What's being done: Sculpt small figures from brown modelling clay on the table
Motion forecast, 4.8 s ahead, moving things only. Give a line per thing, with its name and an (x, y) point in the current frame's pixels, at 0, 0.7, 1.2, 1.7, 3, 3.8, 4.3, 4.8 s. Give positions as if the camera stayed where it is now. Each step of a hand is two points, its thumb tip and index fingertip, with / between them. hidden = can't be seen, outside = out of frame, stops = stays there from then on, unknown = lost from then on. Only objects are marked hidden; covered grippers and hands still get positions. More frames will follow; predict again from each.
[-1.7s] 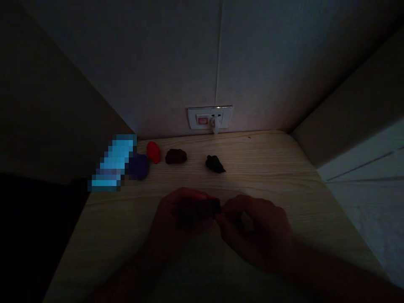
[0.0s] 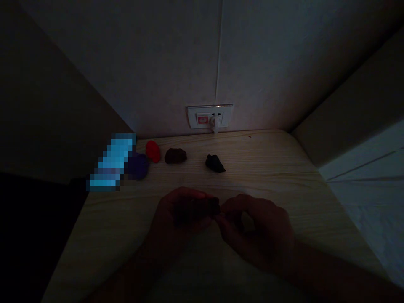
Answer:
brown clay bear figure: (196, 210) (196, 209) (205, 193) (209, 196) (208, 199) (207, 196) (207, 188) (211, 184)
left hand: (214, 220)/(202, 199) (216, 218)/(205, 199) (207, 206)/(212, 189) (210, 209)/(219, 191) (210, 228)/(218, 194) (204, 199)/(211, 188) (206, 196)/(202, 183) (184, 178)/(183, 174)
right hand: (220, 215)/(224, 217) (224, 216)/(220, 222) (216, 217)/(218, 193) (215, 219)/(219, 209) (214, 226)/(211, 222) (231, 201)/(227, 193) (213, 197)/(210, 188) (213, 191)/(212, 181)

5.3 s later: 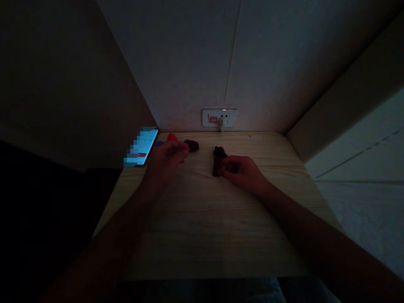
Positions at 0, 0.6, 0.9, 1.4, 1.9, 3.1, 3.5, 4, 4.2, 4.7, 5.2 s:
brown clay bear figure: (217, 166) (214, 177) (212, 178) (216, 178) (214, 173) (212, 170) stops
left hand: (188, 150)/(188, 148) (196, 150)/(197, 140) (198, 151)/(198, 142) (193, 150)/(195, 140) (195, 151)/(190, 143) (202, 153)/(201, 140) (200, 152)/(198, 138) (202, 151)/(200, 140) (200, 152)/(198, 139) (201, 149)/(198, 146) (189, 143)/(187, 142)
right hand: (219, 172)/(219, 170) (215, 181)/(215, 181) (211, 182)/(216, 183) (219, 185)/(219, 182) (218, 177)/(220, 174) (212, 149)/(207, 143) (202, 147)/(199, 148) (206, 148)/(205, 149) (201, 147)/(199, 147) (204, 151)/(202, 151) (221, 125)/(217, 123)

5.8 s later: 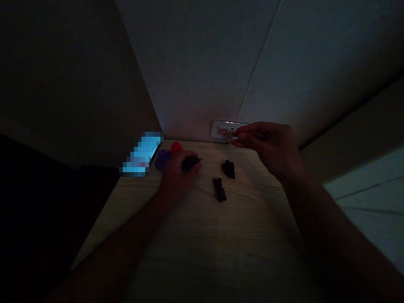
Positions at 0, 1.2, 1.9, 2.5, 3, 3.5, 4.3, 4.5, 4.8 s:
brown clay bear figure: (219, 189) (219, 189) (219, 189) (228, 174) (217, 174) (215, 175) (217, 177) (217, 178) (219, 182)
left hand: (198, 164)/(197, 156) (193, 158)/(195, 151) (196, 164)/(202, 164) (224, 179)/(223, 171) (220, 177)/(222, 172) (217, 177)/(220, 173) (219, 181)/(223, 174) (219, 182)/(223, 176) (222, 186)/(225, 185)
right hand: (235, 136)/(238, 134) (244, 137)/(241, 136) (219, 190)/(221, 196) (229, 177)/(228, 178) (232, 177)/(227, 174) (230, 182)/(229, 178) (229, 183)/(230, 176) (228, 185)/(231, 182) (232, 179)/(227, 176)

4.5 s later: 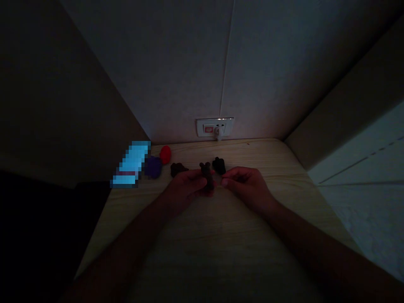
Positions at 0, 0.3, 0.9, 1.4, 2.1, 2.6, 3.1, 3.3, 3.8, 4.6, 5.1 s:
left hand: (209, 181)/(213, 174) (212, 184)/(217, 183) (208, 178)/(214, 178) (208, 180)/(213, 174) (206, 180)/(213, 171) (206, 181)/(211, 173) (204, 177)/(210, 172) (203, 177)/(211, 172) (204, 175)/(208, 174) (208, 189)/(209, 178) (204, 176)/(204, 179)
right hand: (219, 183)/(222, 179) (222, 176)/(218, 173) (222, 173)/(219, 178) (217, 184)/(224, 184) (220, 179)/(217, 173) (222, 176)/(224, 183) (222, 175)/(217, 170) (220, 177)/(221, 179) (223, 173)/(228, 184) stops

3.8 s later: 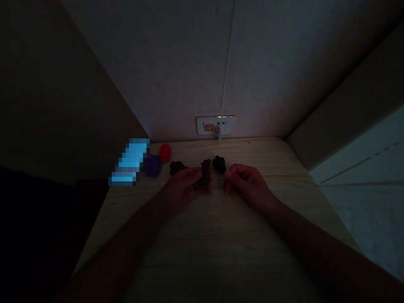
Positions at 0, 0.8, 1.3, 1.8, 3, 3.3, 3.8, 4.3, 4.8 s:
brown clay bear figure: (206, 173) (203, 179) (204, 175) (201, 178) (200, 180) (201, 179) (201, 176) (209, 175) (210, 175)
left hand: (204, 173)/(208, 172) (208, 188)/(209, 177) (204, 175)/(204, 178) (201, 166)/(203, 178) (201, 168)/(205, 180) (203, 168)/(205, 179) (202, 171)/(205, 176) (213, 179)/(213, 177) (216, 179)/(214, 178)
right hand: (223, 172)/(228, 183) (221, 175)/(228, 184) (222, 174)/(229, 186) (222, 175)/(228, 186) (221, 179)/(223, 181) (222, 176)/(218, 173) (223, 174)/(220, 174) (219, 190)/(217, 180) (221, 189)/(219, 185)

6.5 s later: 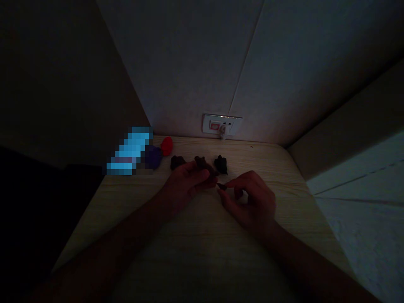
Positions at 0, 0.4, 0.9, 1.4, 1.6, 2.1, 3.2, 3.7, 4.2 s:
small bit of brown clay: (222, 186) (224, 185) (232, 174) (230, 174) (230, 174) (224, 179) (218, 185) stops
left hand: (212, 172)/(209, 169) (209, 169)/(212, 165) (213, 175)/(215, 171) (209, 169)/(205, 166) (207, 170)/(209, 167) (217, 182)/(211, 157) (218, 190)/(209, 160) (218, 189)/(209, 160) (220, 191)/(211, 164)
right hand: (221, 190)/(225, 189) (224, 188)/(228, 185) (233, 176)/(235, 175) (231, 176)/(232, 176) (230, 176)/(230, 175) (225, 183)/(221, 176) (221, 190)/(219, 187) (222, 188)/(217, 182) (221, 188)/(220, 188)

